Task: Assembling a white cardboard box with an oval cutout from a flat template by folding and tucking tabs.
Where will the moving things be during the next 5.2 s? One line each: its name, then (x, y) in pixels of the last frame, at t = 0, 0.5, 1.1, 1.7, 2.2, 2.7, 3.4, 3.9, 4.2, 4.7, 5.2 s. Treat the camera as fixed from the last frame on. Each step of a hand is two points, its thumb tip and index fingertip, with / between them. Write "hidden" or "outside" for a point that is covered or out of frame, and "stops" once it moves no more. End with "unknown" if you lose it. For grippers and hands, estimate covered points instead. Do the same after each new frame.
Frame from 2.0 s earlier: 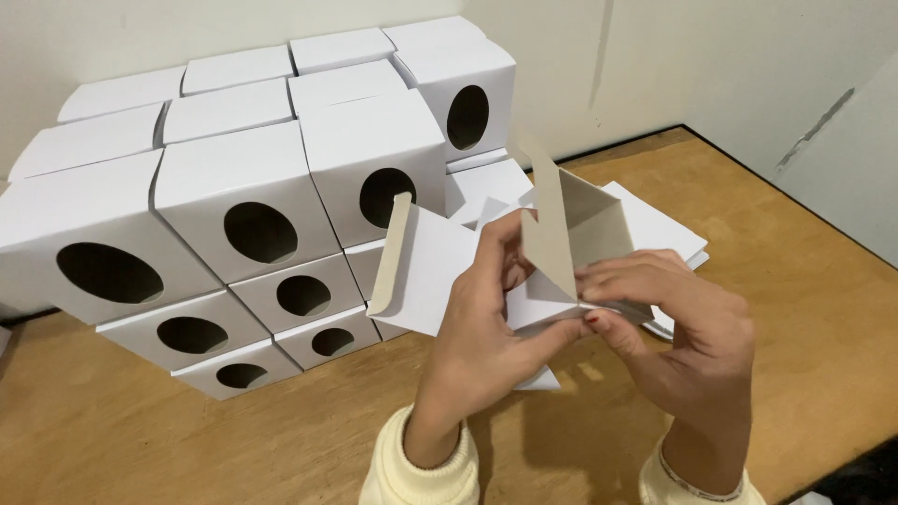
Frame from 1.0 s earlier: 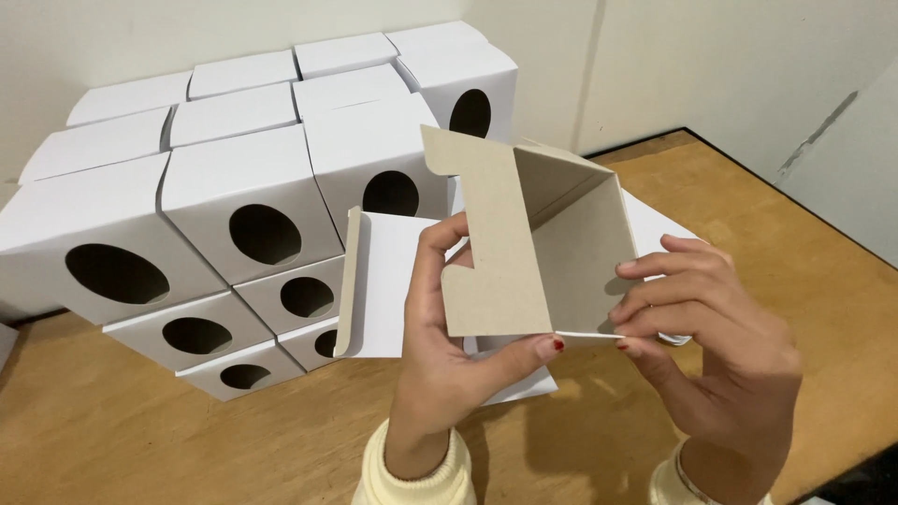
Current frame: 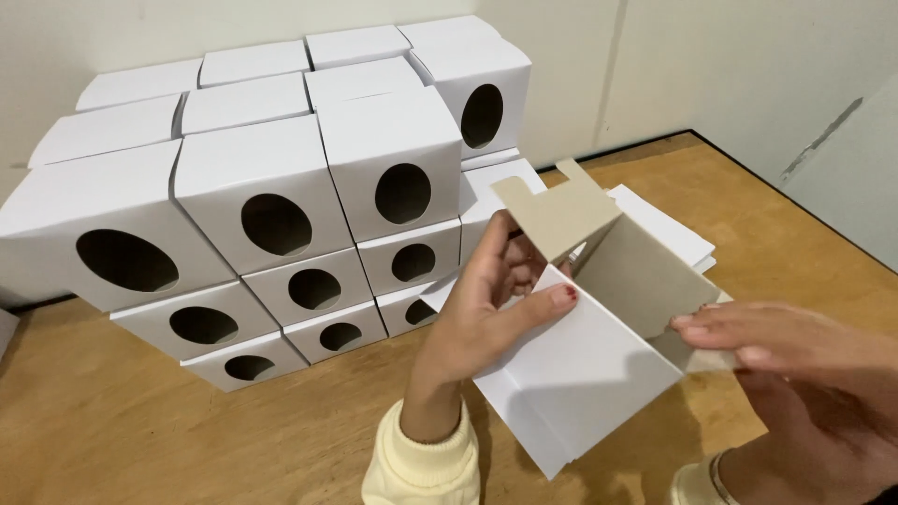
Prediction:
white cardboard box with oval cutout: (596, 330) (633, 335) (608, 308) (604, 303) (574, 256) (579, 304) (593, 317) (592, 320) (604, 316) (588, 320) (583, 313)
left hand: (570, 291)/(558, 217) (659, 453)/(576, 323) (597, 427)/(610, 239) (604, 388)/(605, 231) (595, 328)/(566, 201) (578, 339)/(549, 335) (585, 360)/(558, 381) (556, 368)/(541, 386) (563, 359)/(543, 376) (553, 353)/(539, 357) (553, 344)/(542, 361)
right hand: (750, 362)/(748, 355) (714, 273)/(715, 270) (679, 276)/(714, 262) (691, 283)/(730, 274) (617, 289)/(632, 283) (627, 331)/(604, 331) (675, 359)/(673, 344) (711, 361)/(691, 340) (722, 355)/(713, 359) (681, 349)/(681, 351) (660, 338)/(670, 347)

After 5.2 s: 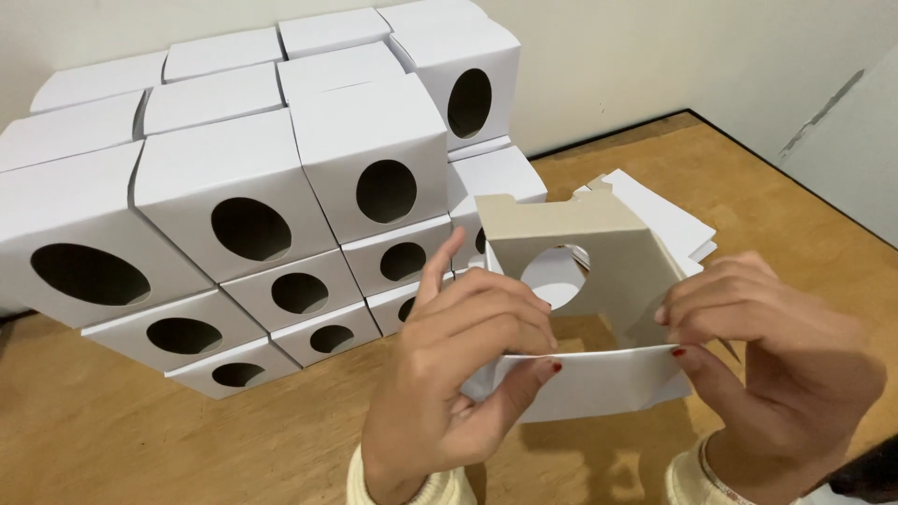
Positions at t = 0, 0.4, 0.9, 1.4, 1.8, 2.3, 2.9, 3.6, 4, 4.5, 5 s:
white cardboard box with oval cutout: (589, 316) (590, 318) (581, 310) (586, 305) (578, 308) (590, 317) (596, 331) (630, 348) (612, 322) (606, 313) (561, 286)
left hand: (558, 354)/(546, 371) (575, 356)/(557, 372) (568, 343)/(556, 364) (589, 353)/(569, 367) (587, 351)/(576, 368) (612, 335)/(610, 347) (607, 345)/(600, 358) (562, 329)/(577, 332) (611, 335)/(579, 335) (619, 394)/(529, 190) (593, 354)/(528, 194)
right hand: (673, 338)/(683, 347) (674, 353)/(684, 361) (647, 353)/(655, 357) (633, 349)/(645, 362) (615, 344)/(625, 363) (627, 340)/(623, 348) (621, 341)/(624, 353) (710, 316)/(669, 301) (686, 291)/(697, 282) (672, 290)/(690, 297) (590, 326)/(596, 302)

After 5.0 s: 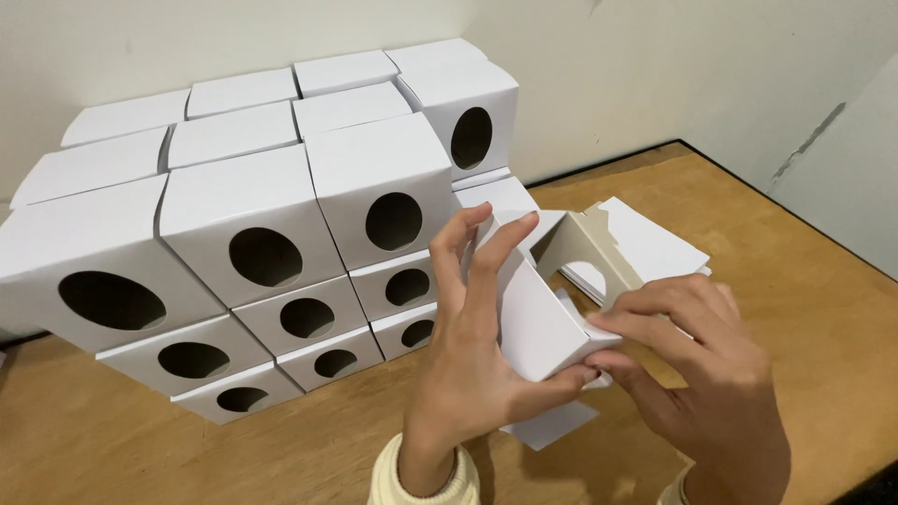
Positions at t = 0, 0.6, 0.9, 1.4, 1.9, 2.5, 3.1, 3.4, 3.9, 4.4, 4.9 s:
white cardboard box with oval cutout: (564, 309) (578, 322) (584, 326) (606, 330) (593, 319) (588, 323) (580, 323) (569, 330) (616, 363) (597, 358) (591, 310)
left hand: (596, 373)/(533, 223) (558, 363)/(555, 366) (559, 365)/(559, 371) (574, 346)/(567, 360) (580, 346)/(563, 359) (591, 356)/(575, 365) (582, 348)/(574, 361) (582, 352)/(566, 365) (563, 367)/(560, 360) (556, 317)/(552, 312) (500, 290)/(519, 290)
right hand: (592, 346)/(598, 323) (628, 367)/(626, 345) (664, 358)/(653, 358) (653, 351)/(650, 342) (634, 350)/(626, 353) (610, 355)/(614, 366) (606, 352)/(601, 365) (597, 353)/(596, 359) (678, 323)/(671, 308) (654, 292)/(675, 291) (672, 295)/(636, 231)

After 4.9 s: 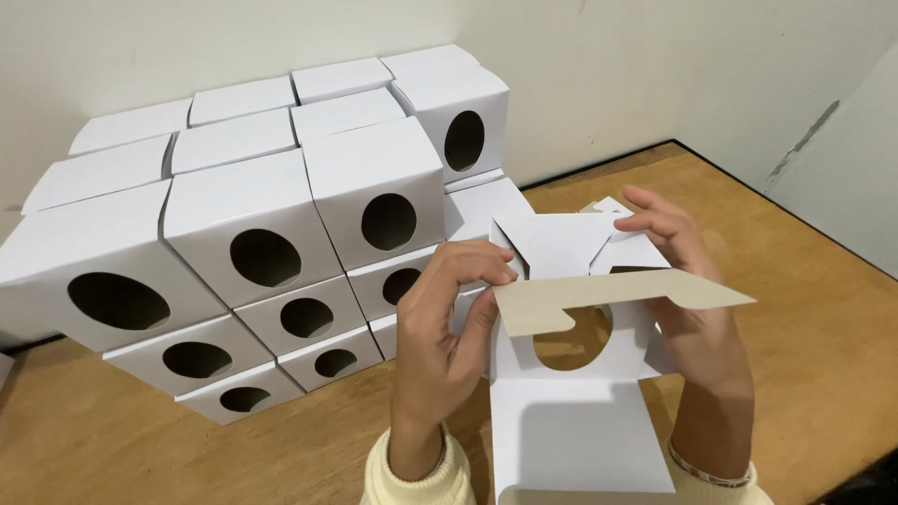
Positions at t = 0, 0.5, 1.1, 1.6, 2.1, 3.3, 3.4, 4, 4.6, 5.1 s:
white cardboard box with oval cutout: (575, 302) (604, 289) (574, 303) (586, 297) (588, 304) (610, 371) (611, 370) (623, 354) (615, 364) (612, 346)
left hand: (487, 284)/(506, 283) (546, 327)/(521, 327) (513, 293)/(493, 255) (524, 305)/(568, 305) (558, 313)/(583, 306) (543, 345)/(527, 356) (546, 344)/(525, 356) (542, 356)/(532, 355) (545, 355)/(540, 370) (550, 343)/(528, 356)
right hand: (652, 286)/(620, 226) (635, 350)/(671, 253) (621, 397)/(620, 289) (613, 374)/(626, 260) (625, 332)/(622, 278) (678, 341)/(683, 352) (679, 336)/(680, 346) (721, 326)/(713, 325) (731, 368)/(759, 327) (706, 327)/(794, 320)

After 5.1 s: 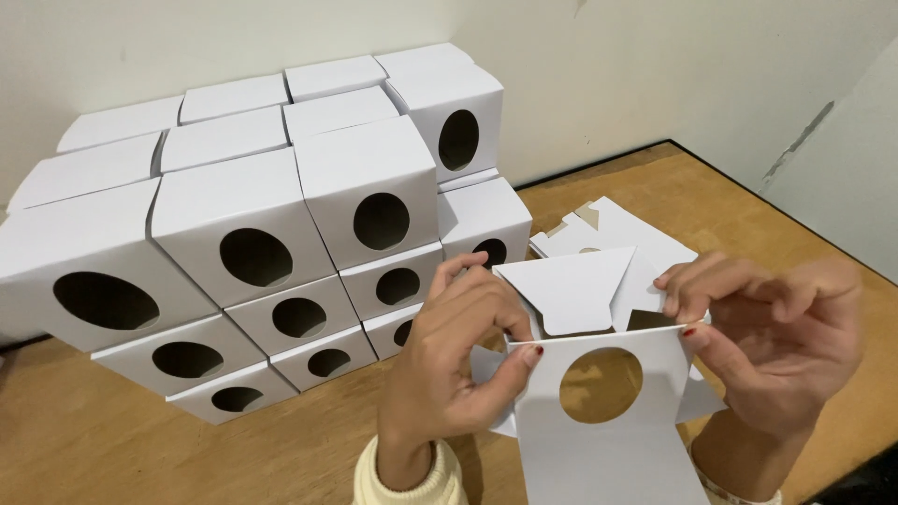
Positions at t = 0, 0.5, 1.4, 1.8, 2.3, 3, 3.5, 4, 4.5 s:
white cardboard box with oval cutout: (600, 344) (572, 324) (573, 322) (586, 338) (578, 337) (584, 342) (574, 342) (579, 329) (628, 274)
left hand: (537, 341)/(516, 354) (522, 319)/(517, 338) (542, 323)/(531, 338) (573, 354)/(556, 357) (562, 351)/(549, 374) (580, 353)/(568, 360) (574, 345)/(562, 359) (594, 330)/(585, 343) (549, 301)/(523, 294)
right hand: (695, 326)/(783, 318) (651, 318)/(722, 309) (635, 325)/(738, 323) (650, 331)/(768, 340) (640, 343)/(751, 345) (614, 352)/(716, 354) (587, 355)/(692, 363) (622, 339)/(697, 322) (637, 361)/(717, 252)

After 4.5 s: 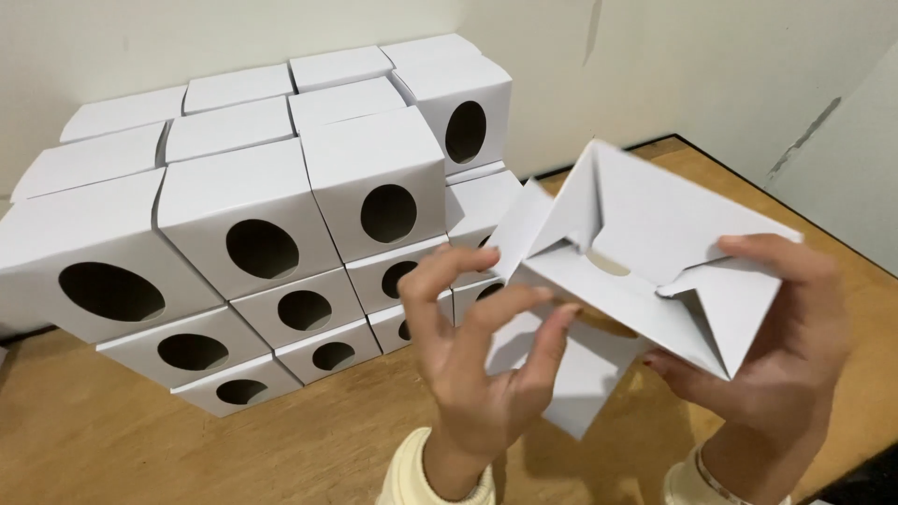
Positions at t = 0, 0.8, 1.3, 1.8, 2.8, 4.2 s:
white cardboard box with oval cutout: (645, 274) (657, 263) (639, 279) (661, 274) (619, 285) (568, 252)
left hand: (567, 300)/(541, 294) (602, 340)/(573, 343) (604, 361)/(568, 345) (600, 361)/(582, 330) (586, 363)/(585, 354) (573, 341)/(544, 272)
right hand: (651, 361)/(736, 251) (694, 308)/(767, 190) (702, 323)/(728, 210) (687, 332)/(756, 208) (740, 344)/(720, 204) (595, 332)/(602, 287)

